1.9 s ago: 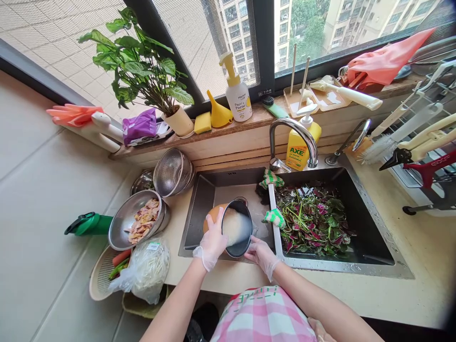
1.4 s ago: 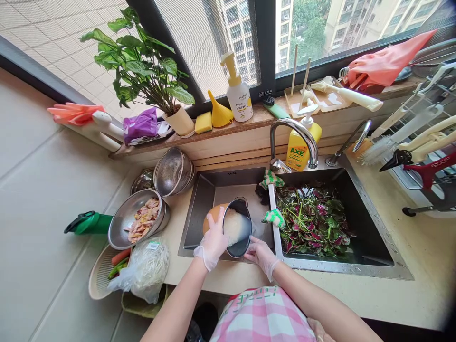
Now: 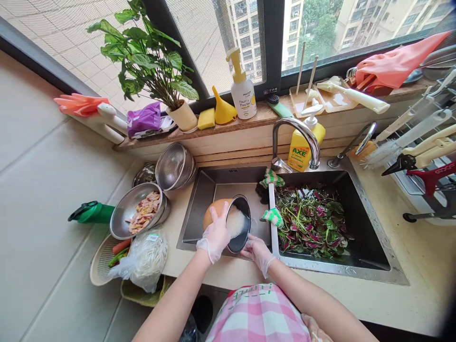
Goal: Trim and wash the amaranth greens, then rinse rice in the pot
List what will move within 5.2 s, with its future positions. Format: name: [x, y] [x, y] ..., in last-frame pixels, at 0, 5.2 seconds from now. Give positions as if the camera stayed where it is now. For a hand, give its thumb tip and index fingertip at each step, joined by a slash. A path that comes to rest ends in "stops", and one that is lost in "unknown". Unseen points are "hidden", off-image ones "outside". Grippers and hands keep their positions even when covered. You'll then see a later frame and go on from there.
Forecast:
copper-colored rice cooker pot: [229, 223] [247, 296]
left hand: [223, 231]/[226, 205] [224, 311]/[221, 258]
right hand: [246, 248]/[242, 236] [291, 316]/[309, 332]

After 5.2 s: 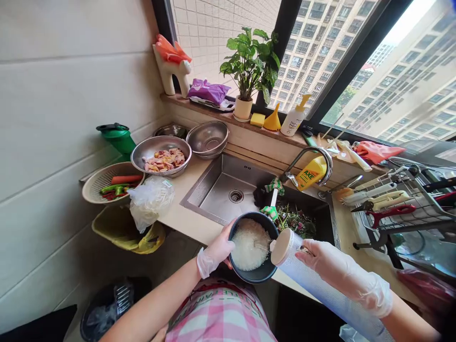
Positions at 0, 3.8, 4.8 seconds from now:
copper-colored rice cooker pot: [253, 247] [240, 209] [239, 196]
clear water pitcher with white lid: [328, 290] [333, 262] [333, 262]
left hand: [236, 249]/[233, 219] [228, 214]/[223, 200] [229, 200]/[222, 181]
right hand: [296, 252]/[306, 262] [235, 217]/[233, 218] [251, 198]/[245, 196]

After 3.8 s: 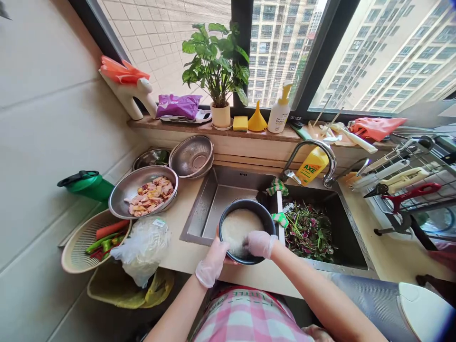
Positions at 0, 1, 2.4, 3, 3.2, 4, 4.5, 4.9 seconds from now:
copper-colored rice cooker pot: [247, 231] [242, 216] stops
left hand: [235, 244]/[225, 225] [231, 226]/[219, 204] [228, 227]/[229, 205] [229, 229]/[234, 205] [230, 229]/[235, 206] [231, 229]/[237, 207] [232, 230]/[239, 209] [233, 230]/[241, 209]
right hand: [243, 241]/[241, 241] [256, 214]/[249, 212] [260, 226]/[253, 220] stops

